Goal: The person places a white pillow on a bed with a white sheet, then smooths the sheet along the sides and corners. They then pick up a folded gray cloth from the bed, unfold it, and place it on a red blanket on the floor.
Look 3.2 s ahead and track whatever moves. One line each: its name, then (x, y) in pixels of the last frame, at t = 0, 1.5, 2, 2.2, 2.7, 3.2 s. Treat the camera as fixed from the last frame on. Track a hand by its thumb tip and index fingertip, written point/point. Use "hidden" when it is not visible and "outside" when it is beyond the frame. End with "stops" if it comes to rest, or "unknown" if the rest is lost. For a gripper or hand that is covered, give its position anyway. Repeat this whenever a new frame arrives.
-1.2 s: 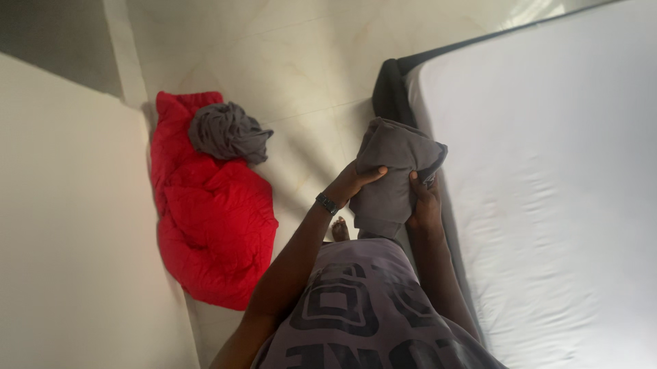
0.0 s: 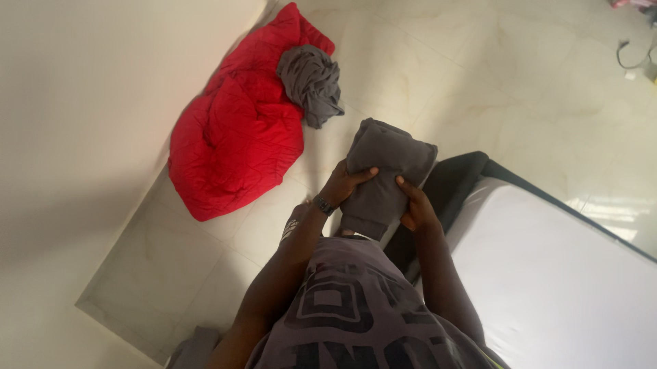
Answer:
folded gray cloth: (386, 174) (299, 69) (304, 71) (307, 71) (313, 75) (317, 77)
left hand: (375, 170)/(375, 160) (267, 114)/(266, 118) (280, 129)/(274, 129) (279, 136)/(272, 131) (276, 134)/(253, 117) (255, 136)/(251, 128)
right hand: (400, 178)/(389, 172) (304, 57)/(312, 66) (305, 60)/(314, 66) (308, 63)/(318, 68) (316, 69)/(321, 77) (315, 76)/(332, 84)

